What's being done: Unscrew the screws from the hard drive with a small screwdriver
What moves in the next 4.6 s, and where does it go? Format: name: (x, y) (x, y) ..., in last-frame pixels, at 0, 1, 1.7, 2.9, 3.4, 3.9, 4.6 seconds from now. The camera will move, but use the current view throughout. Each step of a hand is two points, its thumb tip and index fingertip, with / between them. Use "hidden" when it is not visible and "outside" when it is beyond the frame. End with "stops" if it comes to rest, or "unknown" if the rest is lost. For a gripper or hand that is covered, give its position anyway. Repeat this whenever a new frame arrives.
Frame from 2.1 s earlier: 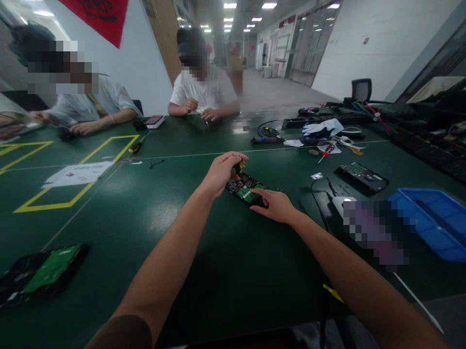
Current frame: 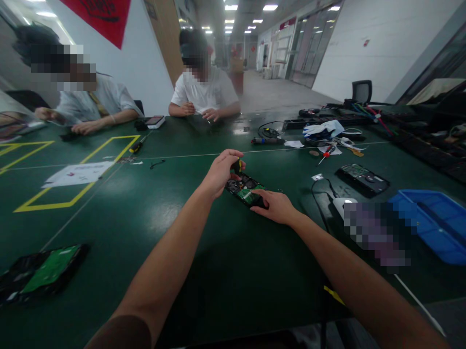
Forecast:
left hand: (239, 158)/(242, 157) (247, 162)/(252, 161) (241, 159)/(246, 164) (241, 155)/(243, 160) (244, 159)/(248, 162) (243, 160)/(242, 161) (240, 160)/(245, 160)

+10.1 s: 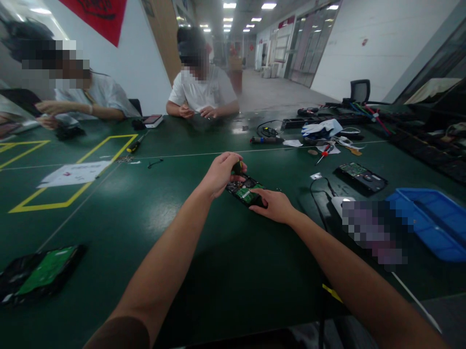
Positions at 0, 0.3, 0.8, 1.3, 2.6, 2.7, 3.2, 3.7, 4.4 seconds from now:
right hand: (252, 207)/(252, 191) (253, 207)/(252, 191) (253, 207)/(252, 191) (253, 207)/(252, 191) (252, 206)/(252, 191) (252, 207)/(252, 192) (253, 206)/(253, 192) (252, 204)/(257, 190) (247, 205)/(258, 178)

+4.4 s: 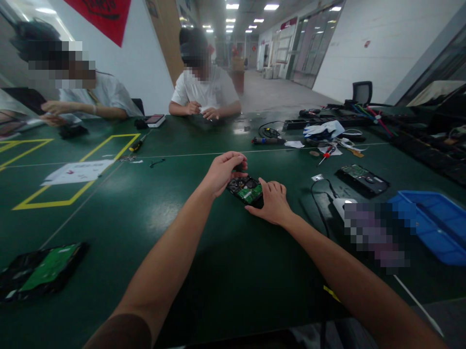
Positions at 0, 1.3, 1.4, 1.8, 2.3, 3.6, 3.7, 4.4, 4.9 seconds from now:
right hand: (248, 205)/(259, 178) (252, 204)/(262, 186) (253, 204)/(262, 186) (256, 201)/(264, 190) stops

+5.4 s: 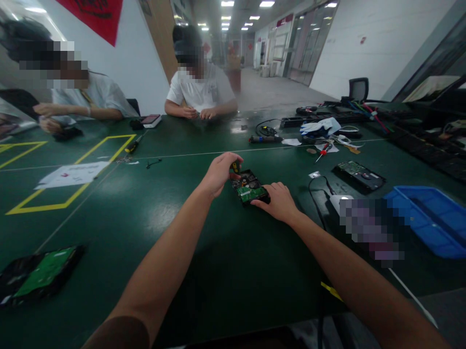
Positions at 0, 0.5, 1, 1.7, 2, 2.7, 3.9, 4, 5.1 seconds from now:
small black and yellow screwdriver: (235, 168) (239, 168) (238, 166) (233, 167) (236, 166) (235, 167) (227, 164) (227, 165) (231, 166)
left hand: (238, 156)/(242, 160) (242, 158)/(244, 158) (242, 154)/(244, 158) (234, 155)/(239, 159) (236, 155)/(241, 156) (239, 154)/(242, 157) (228, 154)/(225, 156) (227, 154)/(225, 156) (236, 154)/(237, 156)

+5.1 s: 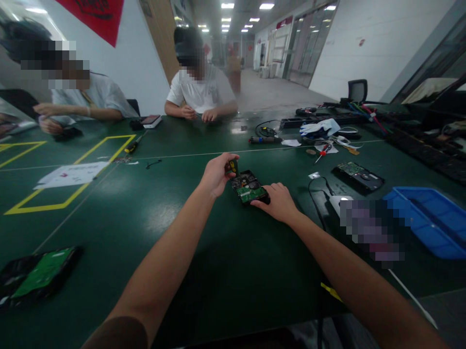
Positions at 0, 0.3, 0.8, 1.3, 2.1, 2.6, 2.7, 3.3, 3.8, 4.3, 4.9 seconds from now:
right hand: (253, 201)/(262, 192) (253, 201)/(262, 192) (253, 201)/(262, 192) (253, 200)/(262, 192) (253, 201)/(262, 192) (253, 201)/(263, 192) (253, 201)/(263, 192) (273, 183)/(267, 179) stops

